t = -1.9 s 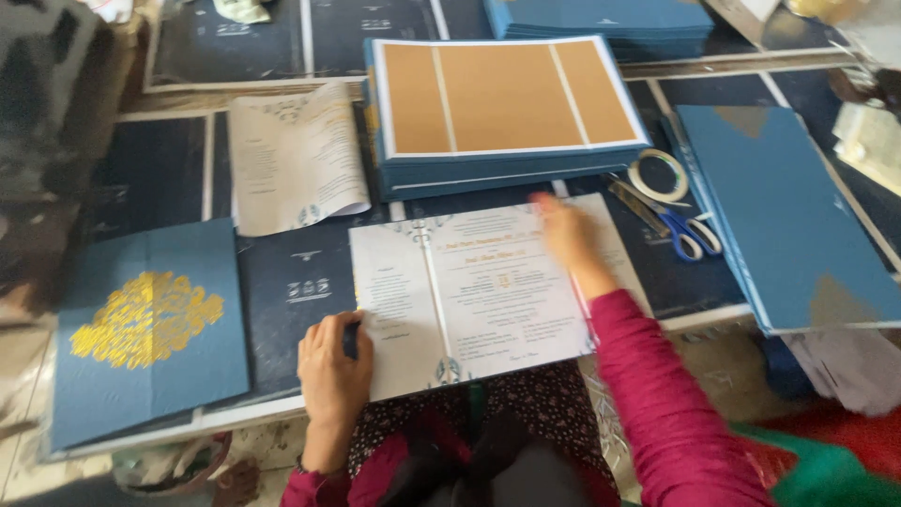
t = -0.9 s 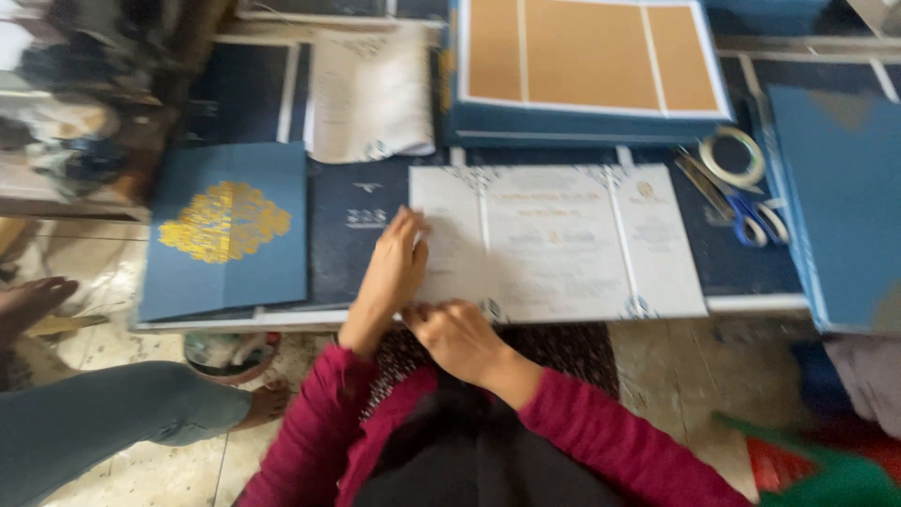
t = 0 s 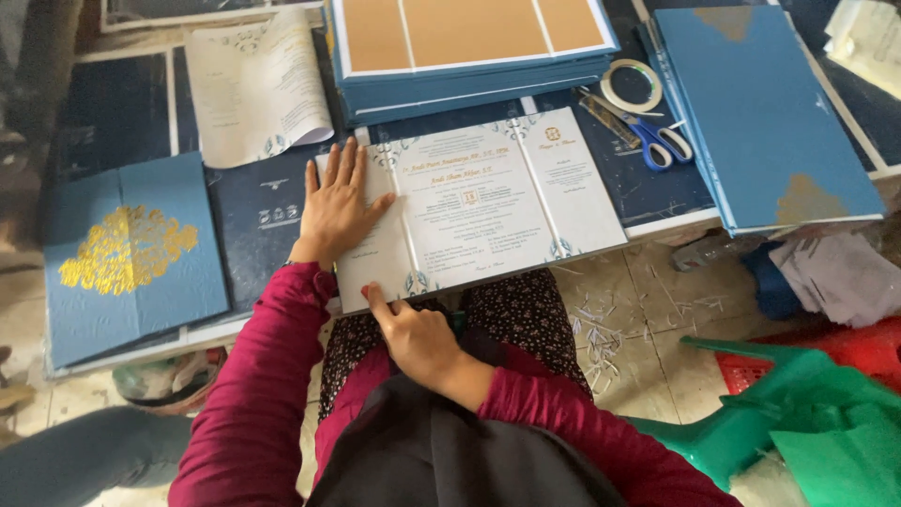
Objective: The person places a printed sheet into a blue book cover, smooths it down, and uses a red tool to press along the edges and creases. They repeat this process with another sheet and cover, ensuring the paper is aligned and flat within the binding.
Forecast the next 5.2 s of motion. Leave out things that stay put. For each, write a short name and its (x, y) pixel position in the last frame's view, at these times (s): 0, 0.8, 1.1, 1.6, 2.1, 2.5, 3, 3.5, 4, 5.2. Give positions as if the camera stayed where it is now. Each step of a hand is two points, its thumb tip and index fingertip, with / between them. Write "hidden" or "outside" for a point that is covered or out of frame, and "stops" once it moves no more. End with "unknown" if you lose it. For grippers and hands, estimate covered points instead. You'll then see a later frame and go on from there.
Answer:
red stick tool: (369, 293) (597, 247) (477, 265) (675, 268) (604, 137) (643, 285) (696, 249) (856, 243) (790, 272) (637, 190)
blue cover lined with printed sheet: (473, 208) (473, 208) (473, 208) (473, 208) (473, 208) (473, 208) (505, 239) (841, 65) (761, 121) (765, 107)
blue cover with brown inner panels: (472, 23) (472, 23) (472, 23) (472, 23) (472, 23) (472, 23) (472, 23) (472, 23) outside (481, 194)
left hand: (394, 193)/(363, 149) (394, 190)/(363, 148) (397, 193)/(364, 147) (399, 216)/(362, 166) (386, 282)/(350, 230) (377, 230)/(316, 197) (370, 214)/(351, 174) (418, 74)/(411, 61) (411, 74)/(408, 64) (460, 278)/(439, 251)
right hand: (400, 318)/(378, 285) (580, 266)/(582, 237) (489, 293)/(486, 263) (631, 246)/(619, 224) (570, 110)/(556, 97) (599, 254)/(587, 232) (657, 245)/(651, 236) (898, 202)/outside (808, 209)/(788, 233) (594, 153)/(612, 165)

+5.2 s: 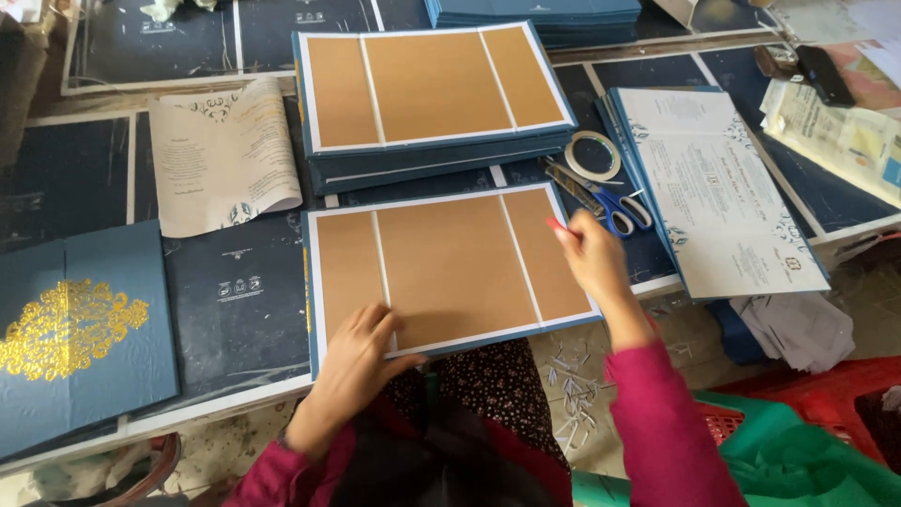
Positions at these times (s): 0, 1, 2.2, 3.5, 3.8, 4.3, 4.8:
red stick tool: (598, 268) (620, 322) (600, 210) (633, 331) (616, 345) (610, 324) (477, 364)
left hand: (427, 360)/(405, 332) (501, 351)/(486, 269) (487, 353)/(470, 277) (481, 348)/(471, 270) (487, 341)/(472, 271) (445, 364)/(438, 283) (391, 374)/(380, 303)
right hand: (557, 231)/(574, 242) (547, 295)/(566, 304) (591, 218)/(598, 214) (576, 290)/(582, 301) (543, 323)/(557, 330) (536, 307)/(533, 305) (395, 361)/(398, 360)

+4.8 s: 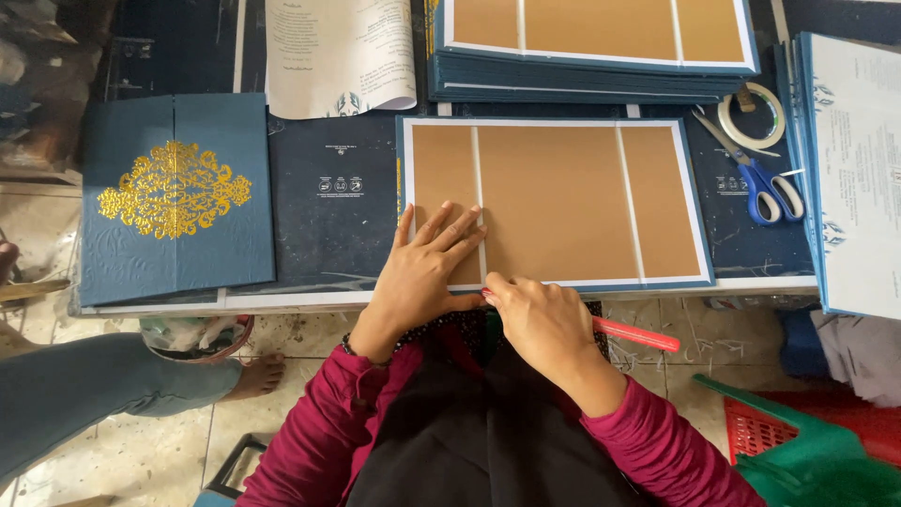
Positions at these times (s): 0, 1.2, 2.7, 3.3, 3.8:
red stick tool: (583, 320) (557, 184) (512, 359) (655, 326) (751, 303)
white printed invitation sheet: (339, 49) (339, 49) (605, 237) (569, 233) (578, 201)
left hand: (481, 307)/(485, 231) (482, 296)/(478, 222) (571, 345)/(573, 301) (433, 243)/(425, 247) (403, 278)/(392, 281)
right hand: (494, 296)/(495, 295) (482, 162)/(488, 165) (535, 260)/(526, 251) (668, 240)/(674, 233) (726, 258)/(742, 259)

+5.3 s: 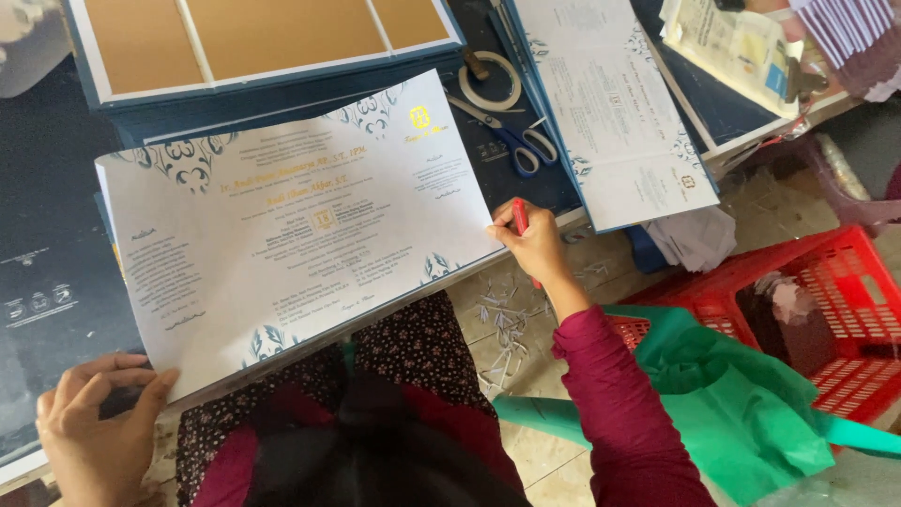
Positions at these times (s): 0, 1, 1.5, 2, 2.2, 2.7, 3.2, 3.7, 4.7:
red stick tool: (527, 239) (511, 242) (514, 240) (514, 235) (523, 228) (528, 225) (527, 227) (507, 215) (581, 328)
white printed invitation sheet: (317, 232) (306, 243) (309, 241) (331, 226) (345, 214) (342, 214) (332, 225) (310, 228) (320, 232)
left hand: (171, 373)/(152, 382) (449, 194)/(440, 142) (455, 169)/(432, 114) (418, 176)/(387, 121) (302, 211)/(253, 153) (161, 267)/(90, 201) (192, 386)/(126, 306) (194, 383)/(133, 304) (194, 303)/(159, 248)
right hand: (489, 229)/(499, 229) (486, 235)/(495, 234) (486, 231)/(493, 231) (493, 229)/(500, 225) (500, 229)/(505, 225) (511, 227)/(512, 226) (504, 233)/(502, 224) (494, 227)/(493, 225) (570, 284)/(559, 277)

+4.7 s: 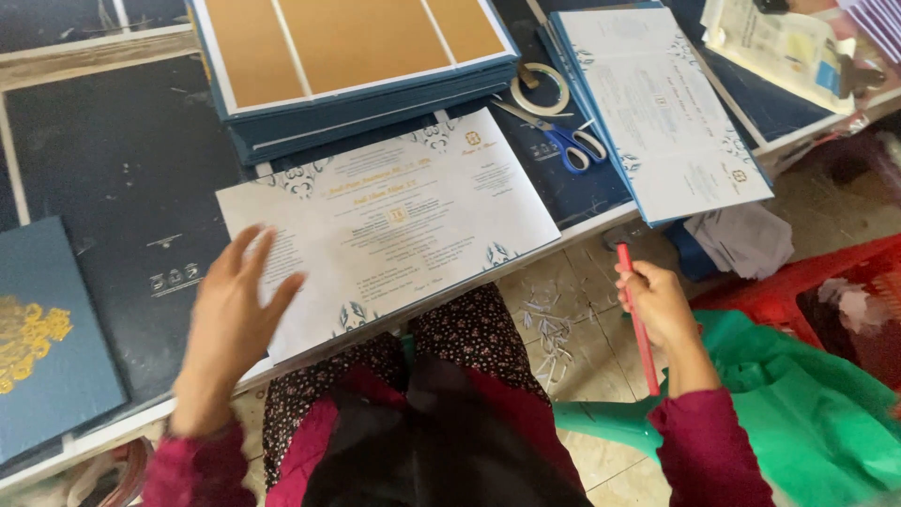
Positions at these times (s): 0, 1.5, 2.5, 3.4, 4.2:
red stick tool: (638, 318) (505, 263) (468, 203) (468, 202) (479, 279)
left hand: (305, 278)/(277, 232) (467, 235)/(437, 174) (277, 293)/(236, 274) (270, 293)/(237, 266) (270, 352)/(242, 330)
right hand: (626, 276)/(615, 270) (474, 219)/(466, 201) (440, 156)/(433, 140) (442, 156)/(431, 141) (456, 237)/(449, 215)

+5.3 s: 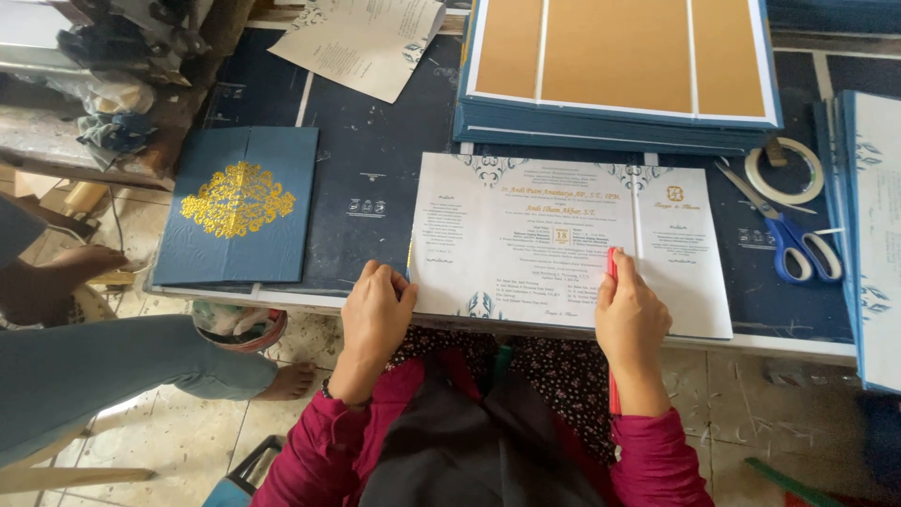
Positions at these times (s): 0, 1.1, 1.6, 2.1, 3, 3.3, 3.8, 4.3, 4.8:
red stick tool: (614, 331) (617, 327) (498, 375) (496, 290) (475, 386) (495, 302) (639, 244) (610, 327) (777, 367)
white printed invitation sheet: (566, 244) (570, 239) (572, 236) (576, 238) (573, 241) (574, 241) (564, 247) (546, 253) (543, 256)
left hand: (416, 291)/(402, 299) (428, 260)/(418, 265) (417, 270)/(407, 273) (420, 281)/(410, 285) (413, 282)/(407, 284) (414, 283)/(407, 286) (415, 284)/(411, 289) (398, 298)/(398, 303) (354, 248)/(347, 241)
right hand: (610, 282)/(615, 259) (623, 277)/(631, 256) (500, 312)/(498, 297) (490, 234)/(494, 220) (477, 332)/(484, 303) (497, 244)/(496, 224) (629, 185)/(622, 208) (608, 326)/(598, 283) (725, 323)/(714, 299)

